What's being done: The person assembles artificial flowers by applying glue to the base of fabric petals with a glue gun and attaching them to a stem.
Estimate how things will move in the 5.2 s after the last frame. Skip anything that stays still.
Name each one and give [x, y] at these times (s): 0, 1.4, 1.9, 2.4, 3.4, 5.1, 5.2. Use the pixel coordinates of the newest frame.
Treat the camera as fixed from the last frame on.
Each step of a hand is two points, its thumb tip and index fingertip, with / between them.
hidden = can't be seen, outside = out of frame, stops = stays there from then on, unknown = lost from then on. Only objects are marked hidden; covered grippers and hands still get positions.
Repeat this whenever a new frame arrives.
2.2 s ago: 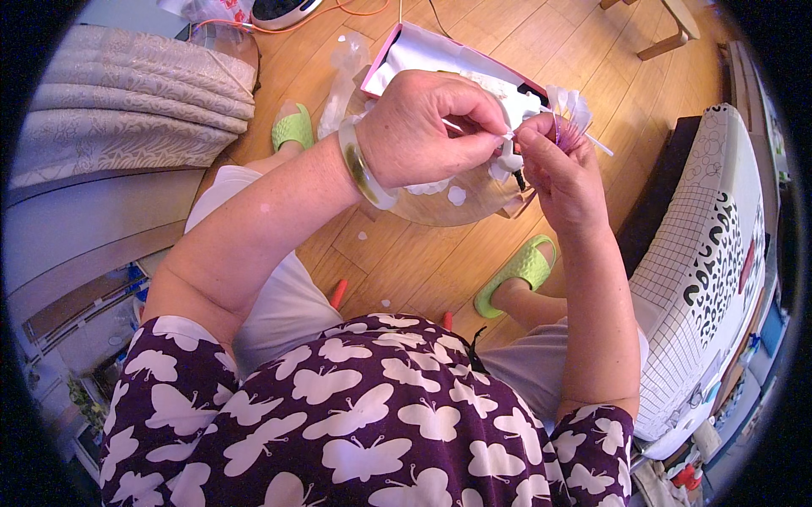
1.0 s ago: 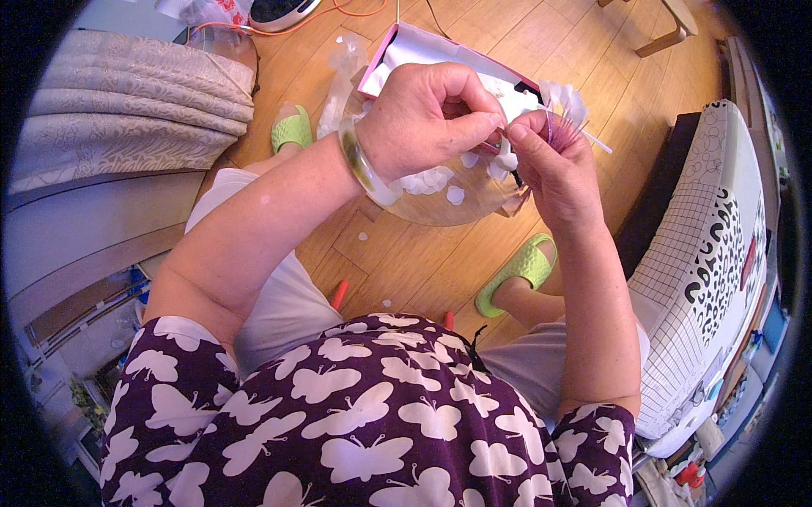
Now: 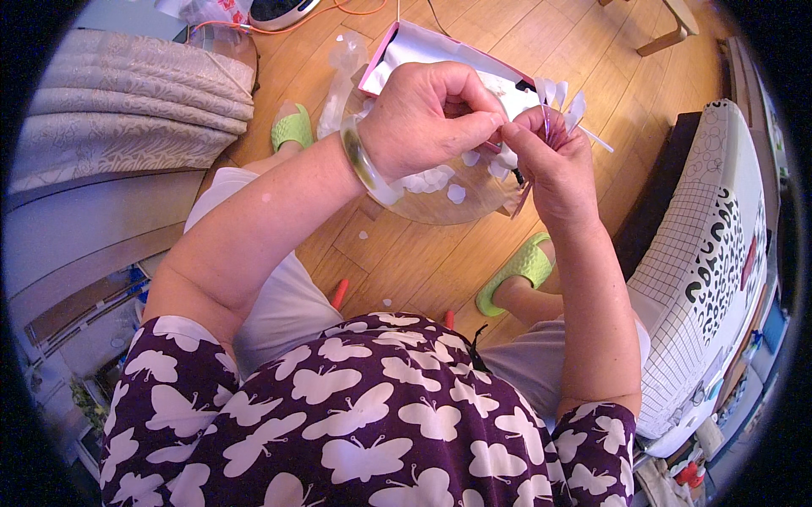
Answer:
bunch of purple wire stems with white petals: [547, 134] [555, 132] [555, 132] [551, 132] [545, 131] [531, 126] [530, 126]
left hand: [497, 122]/[497, 122] [494, 124]/[496, 114] [498, 121]/[499, 119] [495, 115]/[495, 113] [494, 108]/[491, 103] [516, 111]/[524, 95] [515, 112]/[524, 96]
right hand: [507, 125]/[514, 133] [512, 125]/[513, 126] [513, 120]/[515, 125] [510, 120]/[511, 116] [509, 120]/[516, 111] [498, 118]/[487, 111] [498, 118]/[487, 111]

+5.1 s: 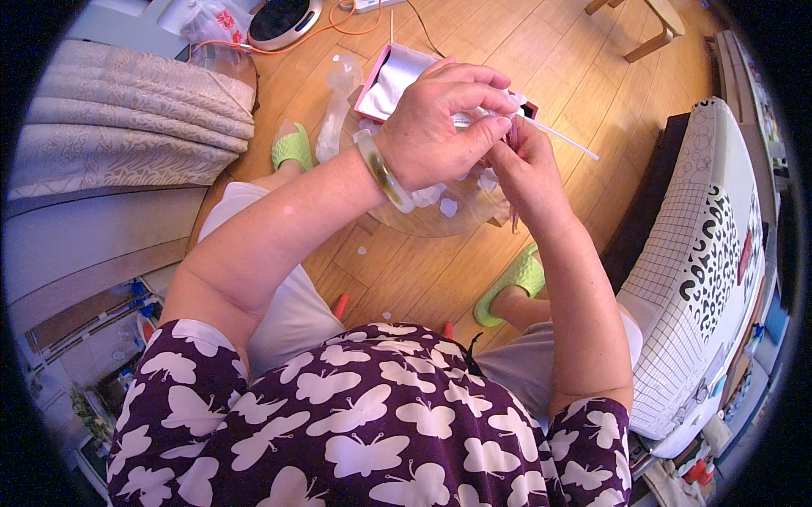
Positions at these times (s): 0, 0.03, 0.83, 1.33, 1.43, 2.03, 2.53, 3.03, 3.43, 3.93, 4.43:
bunch of purple wire stems with white petals: [514, 139] [513, 139] [514, 138] [512, 138] [512, 138] [514, 142] [512, 143] [531, 134] [537, 131] [552, 131] [552, 132]
left hand: [498, 127]/[505, 111] [498, 127]/[505, 111] [496, 124]/[503, 114] [495, 125]/[503, 105] [494, 122]/[504, 98] [502, 131]/[515, 120] [513, 135]/[514, 118] [505, 124]/[511, 124] [492, 102]/[504, 109] [495, 121]/[502, 119] [496, 110]/[499, 116]
right hand: [483, 133]/[474, 127] [483, 134]/[473, 127] [482, 132]/[473, 130] [482, 134]/[473, 131] [482, 135]/[473, 131] [485, 131]/[476, 124] [483, 132]/[485, 125] [501, 143]/[498, 129] [506, 118]/[505, 121] [515, 112]/[511, 121] [513, 114]/[512, 124]

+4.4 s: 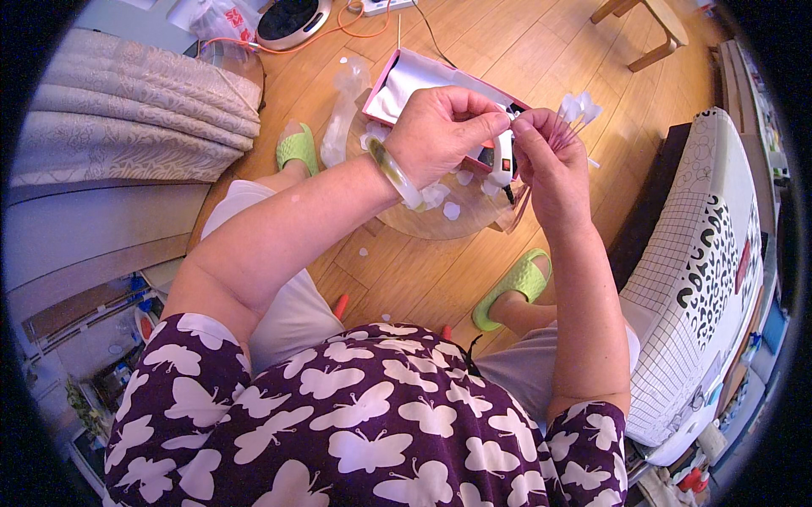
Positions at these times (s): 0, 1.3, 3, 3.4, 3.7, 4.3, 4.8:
bunch of purple wire stems with white petals: [556, 141] [552, 142] hidden [570, 162] [571, 162] [543, 146] [538, 141]
white fabric petal: hidden hidden hidden hidden hidden [474, 155] [500, 197]
left hand: [502, 118]/[505, 123] [498, 123]/[501, 128] [428, 182]/[418, 173] [430, 180]/[422, 169] [430, 176]/[421, 169] [466, 150]/[464, 148] [491, 191]/[489, 192]

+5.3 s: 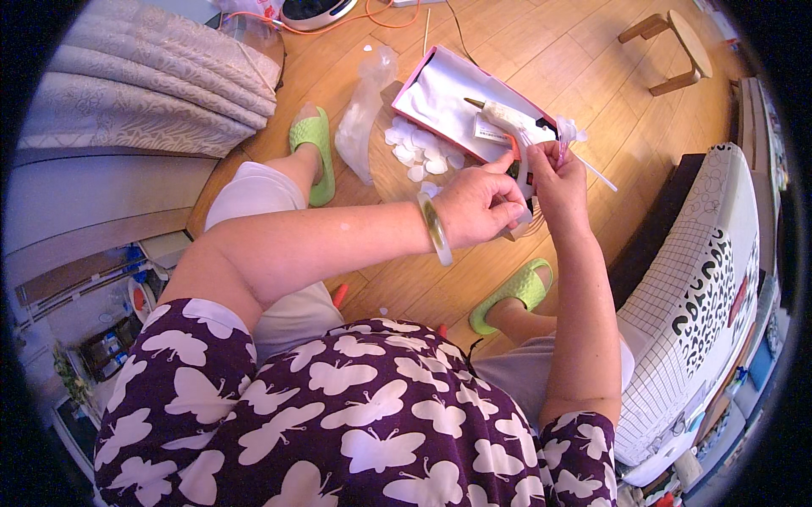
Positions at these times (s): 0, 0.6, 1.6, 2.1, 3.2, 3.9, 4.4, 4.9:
white fabric petal: [524, 217] [528, 221] [496, 149] hidden [456, 97] stops
left hand: [517, 208]/[514, 215] [518, 214]/[517, 220] [490, 140]/[486, 140] [442, 88]/[441, 95] [455, 88]/[453, 91] [456, 90]/[454, 93] [458, 89]/[454, 93] [452, 92]/[448, 94]

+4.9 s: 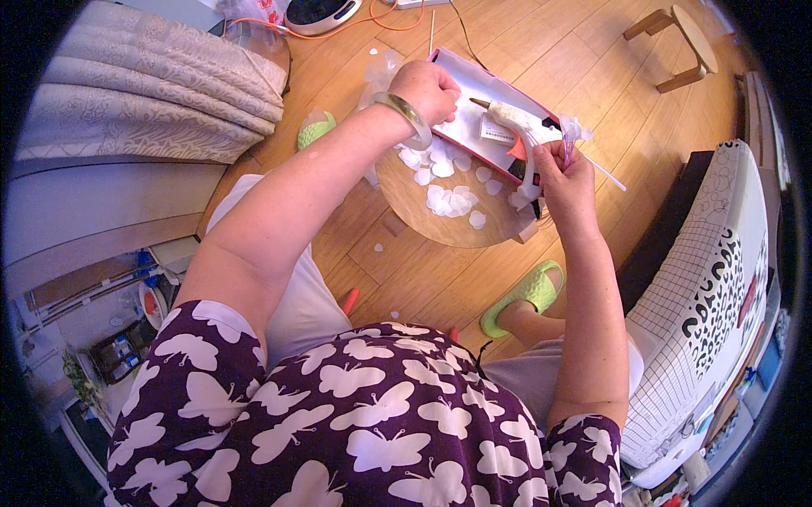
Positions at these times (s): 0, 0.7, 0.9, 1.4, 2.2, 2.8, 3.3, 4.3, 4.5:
bunch of purple wire stems with white petals: [567, 153] [568, 153] [567, 153] [567, 153] [566, 154] [589, 179] stops
white fabric petal: [465, 98] [465, 97] [458, 96] [463, 99] [465, 102] [520, 149] stops
left hand: [458, 95]/[454, 98] [462, 87]/[461, 91] [455, 86]/[456, 89] [461, 92]/[458, 94] [463, 95]/[460, 99] [518, 142]/[515, 143] [521, 146]/[523, 149] [520, 140]/[517, 141] [522, 141]/[518, 142]
right hand: [536, 149]/[538, 159] [536, 149]/[537, 159] [536, 149]/[537, 159] [536, 148]/[536, 160] [536, 149]/[537, 159] [551, 161]/[549, 171] [548, 160]/[548, 167] [562, 155]/[561, 157] [560, 155]/[554, 156]

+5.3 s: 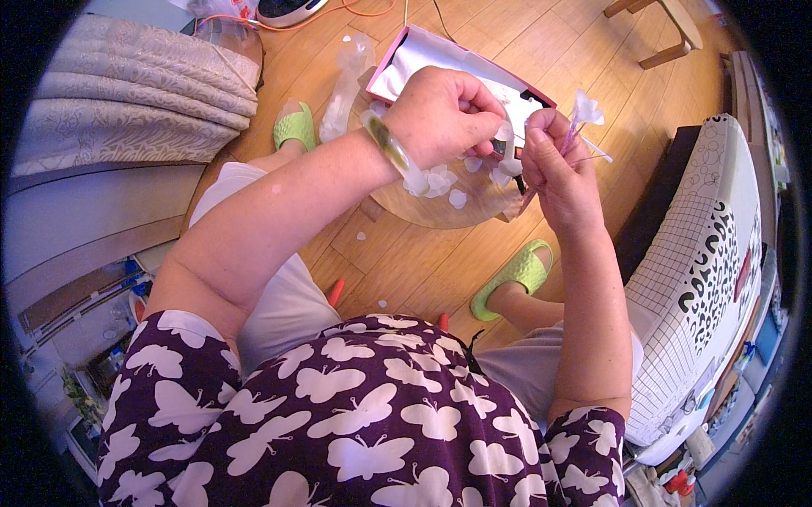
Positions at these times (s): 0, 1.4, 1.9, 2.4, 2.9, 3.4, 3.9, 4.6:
left hand: [500, 123]/[500, 125] [505, 123]/[502, 123] [505, 126]/[501, 123] [508, 127]/[503, 120] [506, 126]/[507, 119] [492, 138]/[514, 129] [500, 140]/[506, 135] [505, 132]/[507, 129]

